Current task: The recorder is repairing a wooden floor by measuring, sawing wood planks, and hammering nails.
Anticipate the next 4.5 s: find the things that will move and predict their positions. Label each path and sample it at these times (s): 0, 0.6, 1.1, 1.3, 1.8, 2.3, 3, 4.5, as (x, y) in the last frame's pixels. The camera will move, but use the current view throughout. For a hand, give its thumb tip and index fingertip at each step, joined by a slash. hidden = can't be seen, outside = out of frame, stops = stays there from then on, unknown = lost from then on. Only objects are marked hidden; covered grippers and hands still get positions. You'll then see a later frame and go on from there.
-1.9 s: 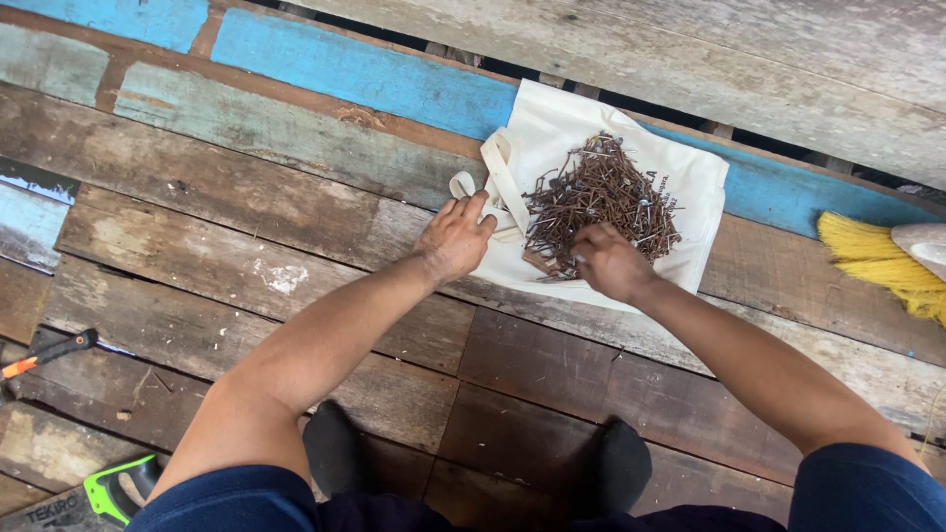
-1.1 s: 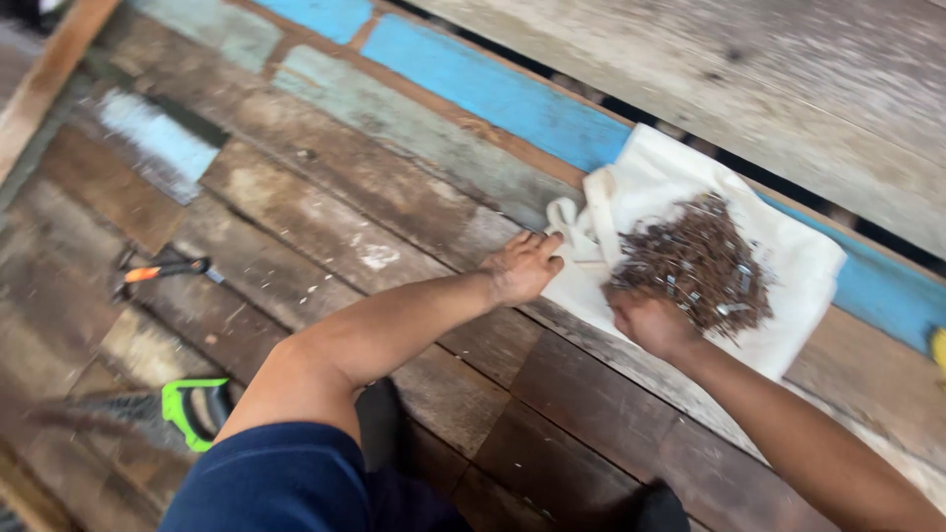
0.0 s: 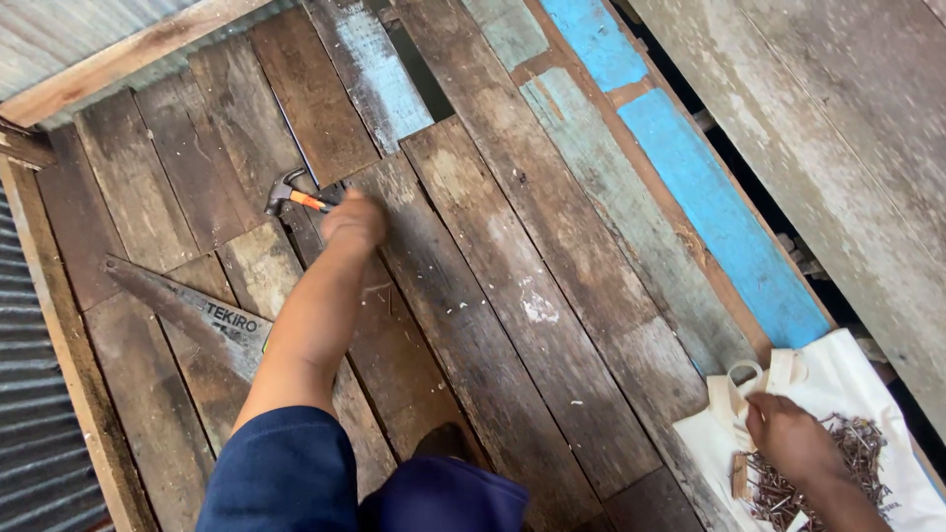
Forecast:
claw hammer with orange and black handle: (307, 199) (298, 204) (355, 158) (441, 147) (488, 140) (465, 138) (431, 189) (434, 165)
left hand: (368, 210)/(353, 203) (342, 204)/(311, 223) (375, 180)/(377, 192) (447, 180)/(436, 192) (481, 174)/(470, 188) (463, 175)/(456, 200) (409, 223)/(406, 222) (466, 93)/(459, 111)
right hand: (751, 410)/(754, 398) (560, 196)/(560, 189) (539, 148)/(536, 142) (532, 136)/(530, 130) (506, 95)/(507, 90) (502, 110)/(502, 105) (556, 144)/(555, 139) (519, 178)/(518, 173)

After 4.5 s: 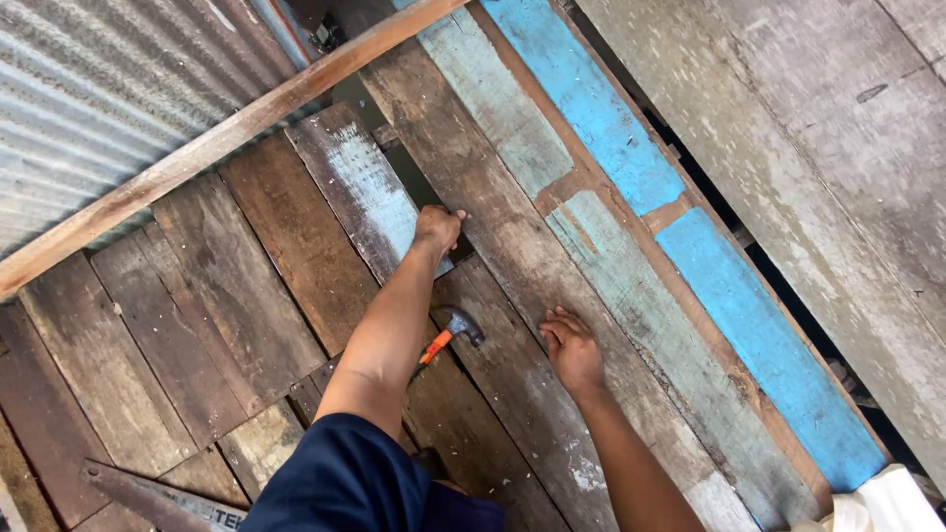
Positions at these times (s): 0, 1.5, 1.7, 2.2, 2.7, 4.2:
hand saw with green and black handle: (192, 510) hidden hidden hidden hidden (292, 531)
left hand: (464, 211)/(456, 230) (559, 394)/(554, 391) (558, 385)/(564, 381) (545, 381)/(547, 372) (454, 371)/(450, 353) (258, 493)/outside
right hand: (546, 329)/(545, 324) (675, 491)/(654, 458) (676, 482)/(656, 452) (665, 471)/(649, 451) (675, 438)/(660, 413) (395, 223)/(371, 222)

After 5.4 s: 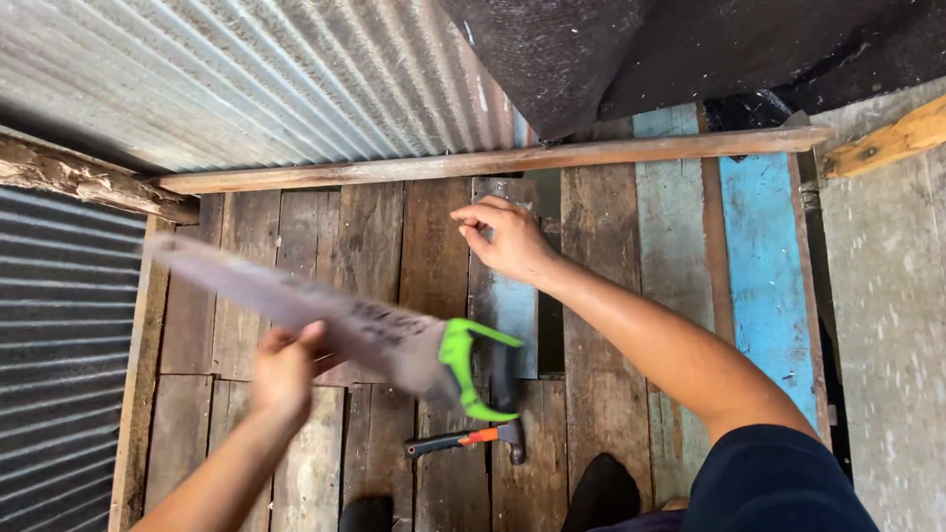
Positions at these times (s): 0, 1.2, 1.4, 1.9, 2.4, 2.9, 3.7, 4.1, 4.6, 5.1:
hand saw with green and black handle: (362, 332) (554, 230) (559, 247) (559, 247) (559, 247) (535, 243) (524, 213) (535, 210) stops
left hand: (314, 327)/(314, 322) (505, 233)/(502, 251) (486, 285)/(474, 285) (542, 303)/(542, 300) (503, 299)/(504, 298) (452, 268)/(457, 255) (543, 233)/(554, 208) (544, 226)/(556, 202) (532, 228)/(539, 204) (470, 221)/(459, 200)
right hand: (465, 230)/(456, 217) (597, 178)/(598, 175) (612, 177)/(617, 167) (614, 214)/(625, 189) (613, 219)/(624, 182) (590, 181)/(589, 173) (565, 141)/(569, 138) (566, 152)/(569, 149) (586, 161)/(594, 165) (589, 154)/(594, 157)

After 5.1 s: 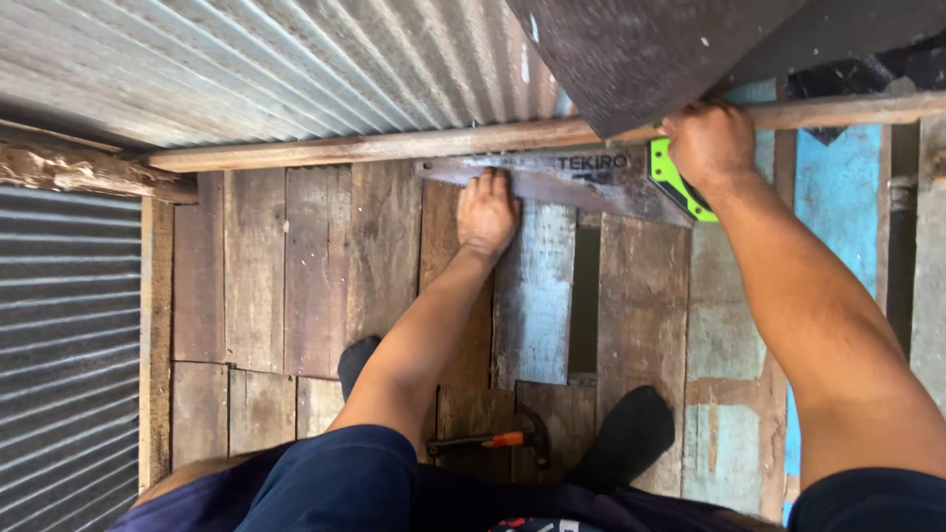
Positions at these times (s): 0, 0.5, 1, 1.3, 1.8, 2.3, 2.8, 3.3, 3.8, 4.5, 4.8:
hand saw with green and black handle: (584, 179) (579, 188) (584, 189) (591, 189) (589, 196) (577, 177) (580, 160) (571, 164) (574, 169) (578, 171) (585, 170)
left hand: (513, 195)/(501, 169) (467, 186)/(472, 159) (471, 187)/(480, 162) (471, 185)/(461, 156) (454, 191)/(448, 161) (455, 176)/(447, 151) (422, 163)/(428, 138) (408, 176)/(417, 147) (411, 180)/(423, 151) (424, 172)/(416, 150) (426, 169)/(418, 148)
right hand: (665, 124)/(670, 128) (572, 207)/(570, 190) (507, 180)/(508, 175) (514, 177)/(516, 173) (501, 185)/(502, 181) (594, 191)/(596, 182) (673, 207)/(679, 197) (668, 202)/(677, 198) (670, 204)/(677, 200) (682, 208)/(686, 203) (686, 210)/(694, 205)

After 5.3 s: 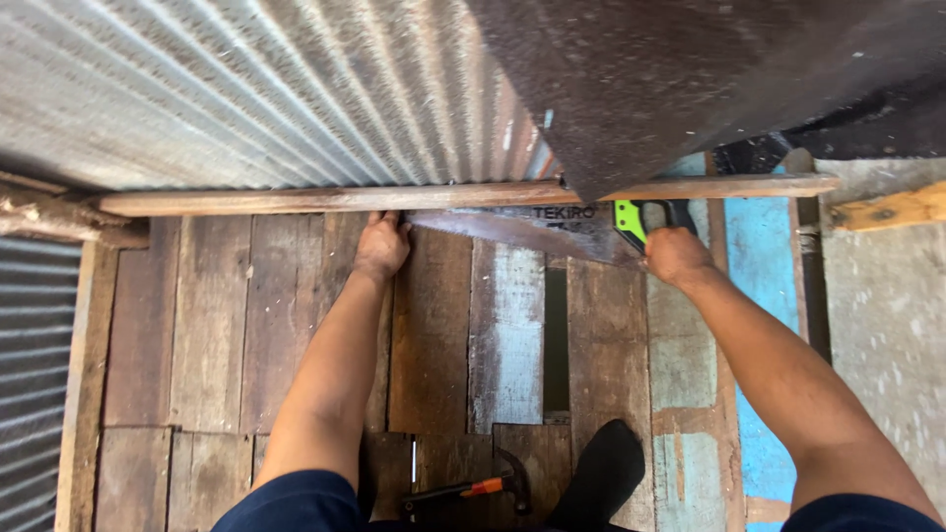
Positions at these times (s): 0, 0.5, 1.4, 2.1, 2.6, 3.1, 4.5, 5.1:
hand saw with green and black handle: (553, 231) (555, 238) (550, 257) (577, 258) (579, 257) (583, 260) (558, 261) (644, 274)
left hand: (405, 226)/(396, 202) (573, 270)/(569, 254) (616, 252)/(622, 242) (613, 231)/(634, 216) (609, 238)/(620, 227) (599, 247)/(602, 233) (510, 266)/(502, 249) (553, 293)/(552, 272)
right hand: (640, 263)/(650, 257) (583, 262)/(579, 254) (617, 291)/(623, 261) (611, 291)/(612, 253) (612, 290)/(615, 253) (615, 291)/(615, 254) (676, 306)/(660, 275) (777, 313)/(740, 277)

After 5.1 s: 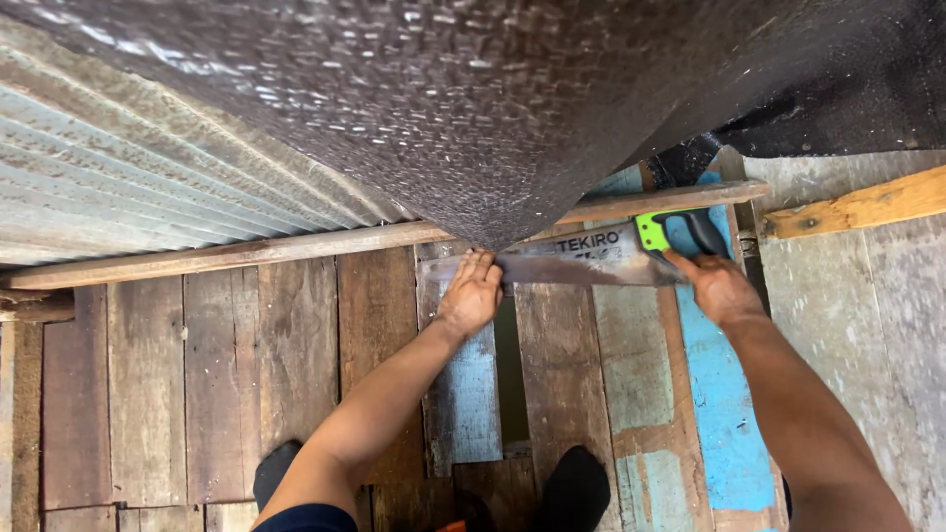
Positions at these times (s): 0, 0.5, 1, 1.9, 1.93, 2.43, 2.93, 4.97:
hand saw with green and black handle: (579, 257) (596, 244) (590, 248) (394, 364) (389, 365) (362, 365) (361, 336) (361, 336)
long weathered brown floor plank: (568, 414) (568, 414) (568, 414) (568, 414) (568, 414) (568, 414) (568, 414) outside
left hand: (498, 287)/(496, 267) (483, 265)/(477, 250) (485, 268)/(486, 259) (399, 300)/(396, 297) (402, 299)/(400, 297) (400, 308)/(402, 301) (474, 335)/(478, 323) (540, 451)/(560, 457)
right hand: (701, 278)/(666, 249) (714, 264)/(684, 230) (703, 269)/(695, 253) (470, 409)/(460, 377) (463, 407)/(453, 376) (458, 419)/(453, 393) outside unknown

